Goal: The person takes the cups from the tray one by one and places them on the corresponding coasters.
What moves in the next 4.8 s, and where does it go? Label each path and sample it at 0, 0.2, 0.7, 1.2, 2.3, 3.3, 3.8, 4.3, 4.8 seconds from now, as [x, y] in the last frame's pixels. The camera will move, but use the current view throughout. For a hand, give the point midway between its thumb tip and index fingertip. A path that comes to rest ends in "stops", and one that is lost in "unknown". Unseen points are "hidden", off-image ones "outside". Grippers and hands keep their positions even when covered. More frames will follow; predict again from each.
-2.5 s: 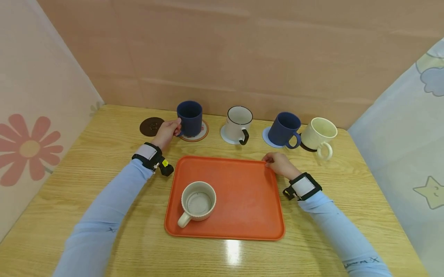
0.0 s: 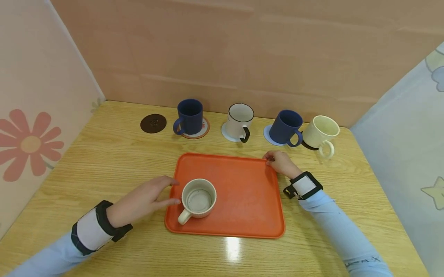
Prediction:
wide off-white mug: [198, 199] [198, 199] [198, 199] [199, 198] [199, 198] [196, 191] [193, 167] [188, 156] [178, 137]
left hand: [181, 194] [181, 201] [185, 216] [187, 221] [188, 221] [181, 204] [176, 182] [173, 170] [162, 153]

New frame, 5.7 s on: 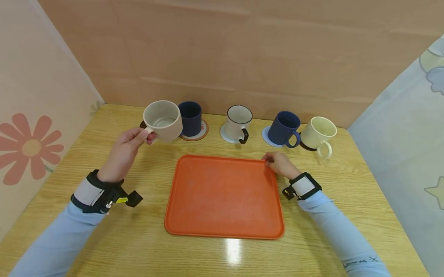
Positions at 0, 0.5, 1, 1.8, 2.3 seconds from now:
wide off-white mug: [164, 121] [156, 114] [153, 109] [147, 110] [147, 112]
left hand: [152, 134] [146, 126] [144, 119] stops

